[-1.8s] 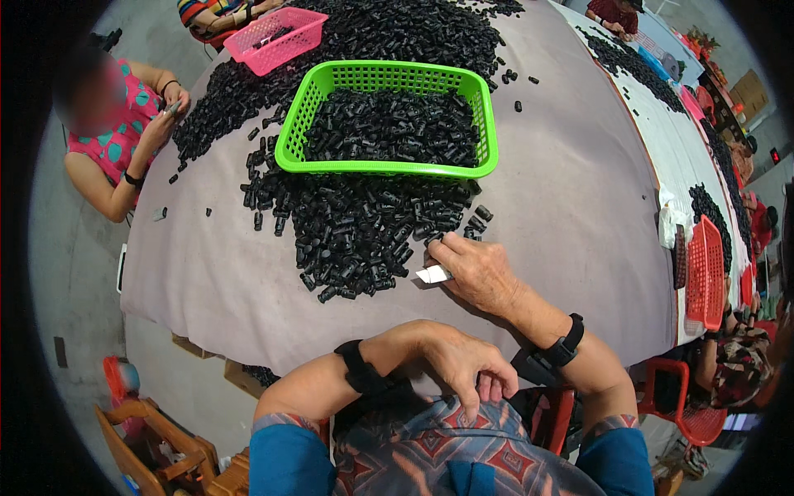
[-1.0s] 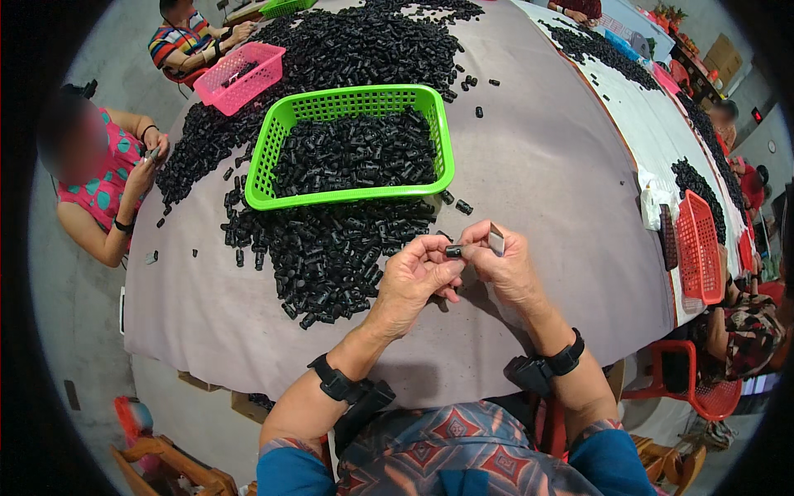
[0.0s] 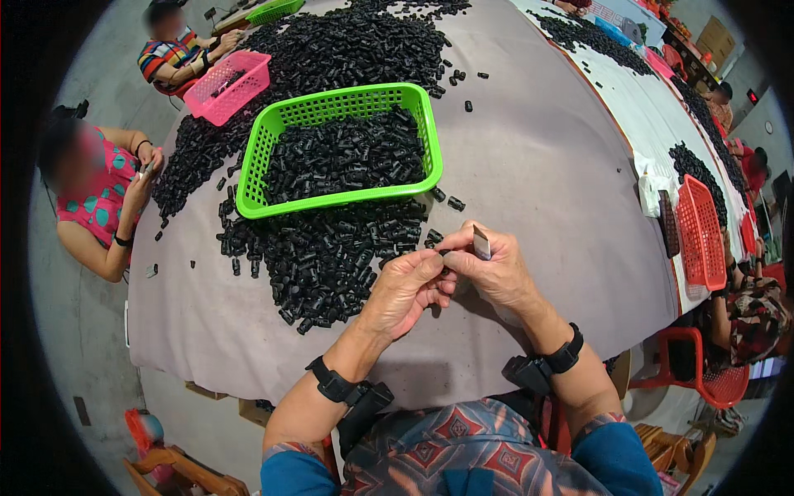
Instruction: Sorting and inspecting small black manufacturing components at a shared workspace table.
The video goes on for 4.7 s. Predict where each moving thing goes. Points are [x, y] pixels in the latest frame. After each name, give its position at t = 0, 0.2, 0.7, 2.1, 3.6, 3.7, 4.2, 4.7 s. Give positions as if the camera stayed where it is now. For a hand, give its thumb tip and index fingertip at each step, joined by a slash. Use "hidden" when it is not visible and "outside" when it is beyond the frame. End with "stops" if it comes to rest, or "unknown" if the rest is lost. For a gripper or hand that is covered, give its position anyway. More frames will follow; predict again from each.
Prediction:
small utility knife with silver blade: [481, 244] [482, 238] [480, 241] [479, 241] [456, 255] [455, 255] [470, 244] [458, 256]
left hand: [435, 255]/[449, 262] [437, 255]/[450, 264] [435, 254]/[451, 263] [436, 257]/[448, 250] [423, 247]/[437, 244] stops
right hand: [447, 260]/[441, 250] [453, 248]/[448, 250] [451, 251]/[445, 252] [450, 247]/[447, 251] [448, 259]/[450, 254] [449, 257]/[452, 254] [459, 247]/[463, 244] [449, 263]/[453, 256]

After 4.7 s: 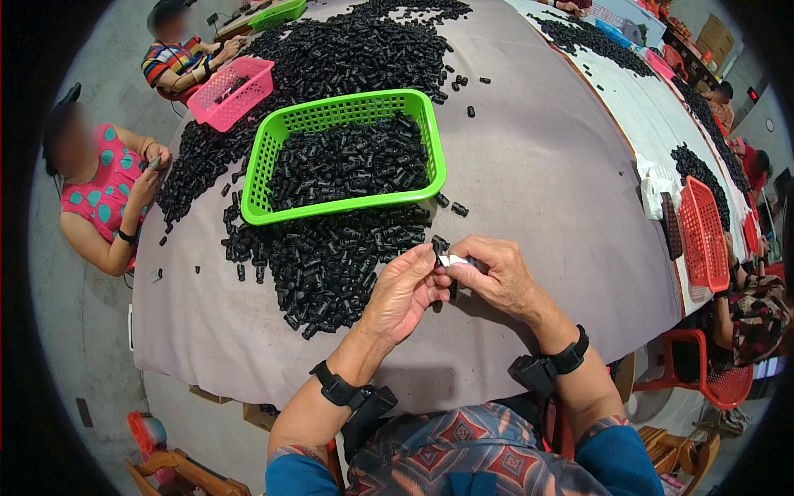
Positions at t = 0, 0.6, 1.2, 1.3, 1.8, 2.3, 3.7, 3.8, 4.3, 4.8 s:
small utility knife with silver blade: [460, 262] [487, 238] [478, 247] [479, 245] [468, 151] [466, 208] [477, 230] [472, 235] [479, 231] [472, 237]
small black plastic component: [438, 253] [451, 266] [449, 265] [449, 264] hidden hidden hidden hidden hidden hidden
small black plastic component: [459, 210] [459, 210] [459, 210] [459, 210] [459, 210] hidden [442, 250] [440, 249] [445, 254] [441, 247]
left hand: [428, 252]/[440, 253] [443, 265]/[455, 270] [441, 260]/[452, 264] [441, 259]/[452, 263] [449, 268]/[466, 277] [456, 273]/[467, 276] [431, 251]/[438, 248] [429, 250]/[435, 247] [434, 254]/[445, 251] [431, 252]/[445, 247]
right hand: [451, 268]/[455, 262] [474, 241]/[476, 242] [450, 257]/[449, 258] [452, 257]/[449, 259] [436, 155]/[444, 151] [464, 219]/[465, 207] [450, 240]/[447, 242] [444, 246]/[441, 243] [449, 238]/[449, 245] [443, 244]/[443, 243]

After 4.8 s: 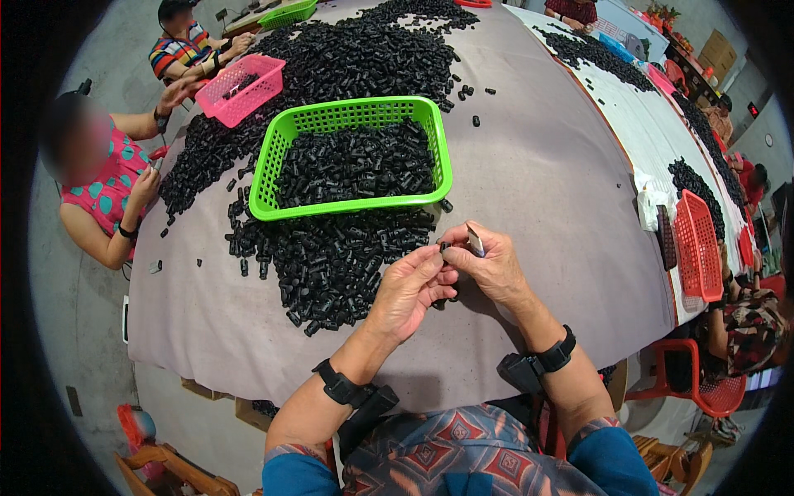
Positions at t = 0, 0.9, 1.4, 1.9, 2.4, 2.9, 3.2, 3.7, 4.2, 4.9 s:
small utility knife with silver blade: [475, 242] [477, 241] [476, 241] [478, 239] [457, 255] [459, 256] [469, 243] [461, 257] [466, 247] [473, 247]
right hand: [446, 248]/[446, 247] [447, 254]/[443, 247] [450, 248]/[446, 248] [458, 240]/[455, 241] [447, 257]/[446, 255] [449, 259]/[450, 260] [458, 244]/[459, 247] [450, 261]/[454, 263] [455, 251]/[458, 255] [448, 258]/[445, 254]

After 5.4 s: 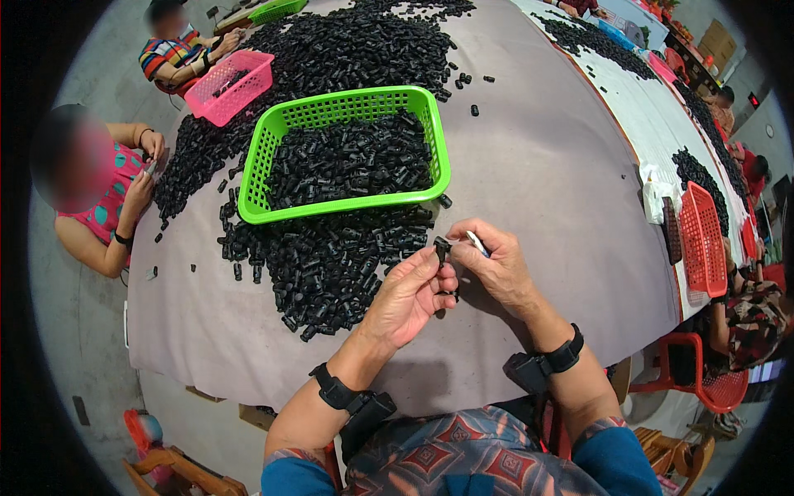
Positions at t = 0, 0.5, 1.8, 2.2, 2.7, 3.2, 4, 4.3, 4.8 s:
small utility knife with silver blade: [478, 244] [462, 256] [469, 251] [471, 253] [435, 138] [460, 206] [493, 250] [475, 280] [480, 261]
small black plastic component: [444, 201] [444, 201] [444, 201] [444, 201] [444, 201] [455, 217] [471, 242] [447, 266] [455, 259]
left hand: [434, 257]/[445, 257] [426, 252]/[435, 249] [436, 260]/[445, 259] [440, 262]/[453, 262] [459, 280]/[475, 294] [476, 304]/[484, 305] [453, 269]/[468, 275] [433, 257]/[454, 273] [439, 258]/[449, 272]
right hand: [455, 246]/[454, 245] [450, 262]/[453, 258] [454, 256]/[457, 261] [449, 263]/[446, 257] [408, 149]/[422, 142] [463, 211]/[459, 196] [473, 255]/[480, 242] [452, 278]/[452, 261] [452, 270]/[454, 252]

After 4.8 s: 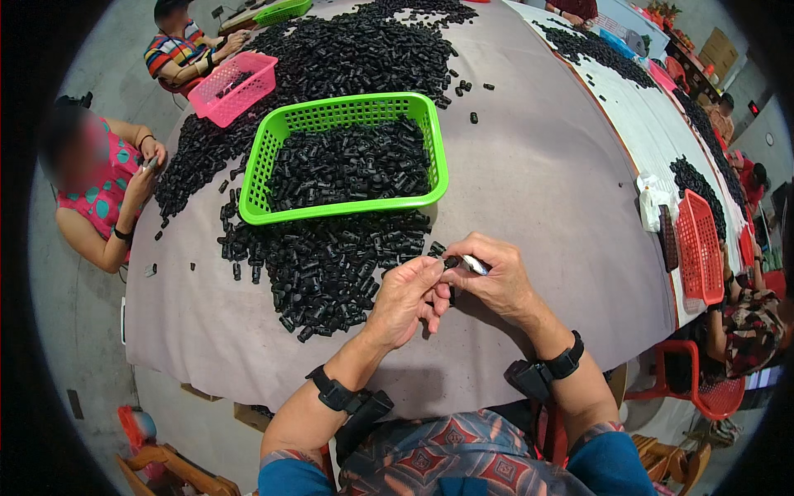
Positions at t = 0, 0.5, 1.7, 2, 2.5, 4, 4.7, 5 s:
small black plastic component: [450, 263] [446, 263] [447, 266] [437, 255] stops
left hand: [435, 262]/[445, 276] [433, 263]/[445, 276] [435, 265]/[450, 267] [428, 257]/[439, 259] stops

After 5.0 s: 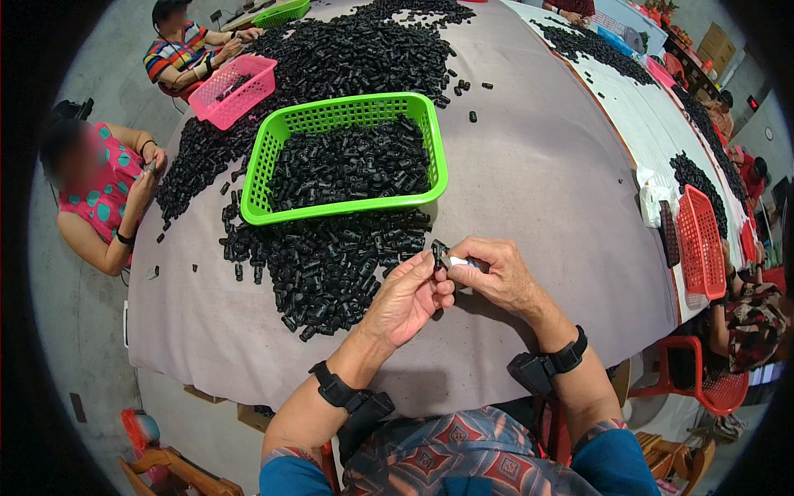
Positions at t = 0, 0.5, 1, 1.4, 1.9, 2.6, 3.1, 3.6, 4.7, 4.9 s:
small utility knife with silver blade: [464, 263] [477, 249] [488, 234] [465, 155] [449, 243] [469, 259] [475, 253] [477, 242] [479, 250] [481, 249]
small black plastic component: [438, 254] [445, 258] [462, 258] hidden hidden hidden hidden hidden hidden hidden
small black plastic component: hidden hidden [437, 249] [437, 249] [435, 248] [440, 257] [447, 261] stops
left hand: [430, 255]/[439, 260] [438, 258]/[454, 263] [456, 276]/[473, 294] [478, 345]/[478, 354] [481, 341]/[488, 339] [434, 261]/[443, 260] [436, 261]/[450, 266] [433, 261]/[447, 262] [436, 261]/[450, 266] [439, 263]/[451, 268]
right hand: [450, 271]/[455, 265] [461, 251]/[459, 245] [462, 242]/[464, 251] [437, 158]/[442, 165] [449, 251]/[447, 241] [447, 267]/[441, 249] [443, 270]/[444, 262] [451, 251]/[448, 254] [448, 260]/[446, 260] [450, 258]/[447, 260]

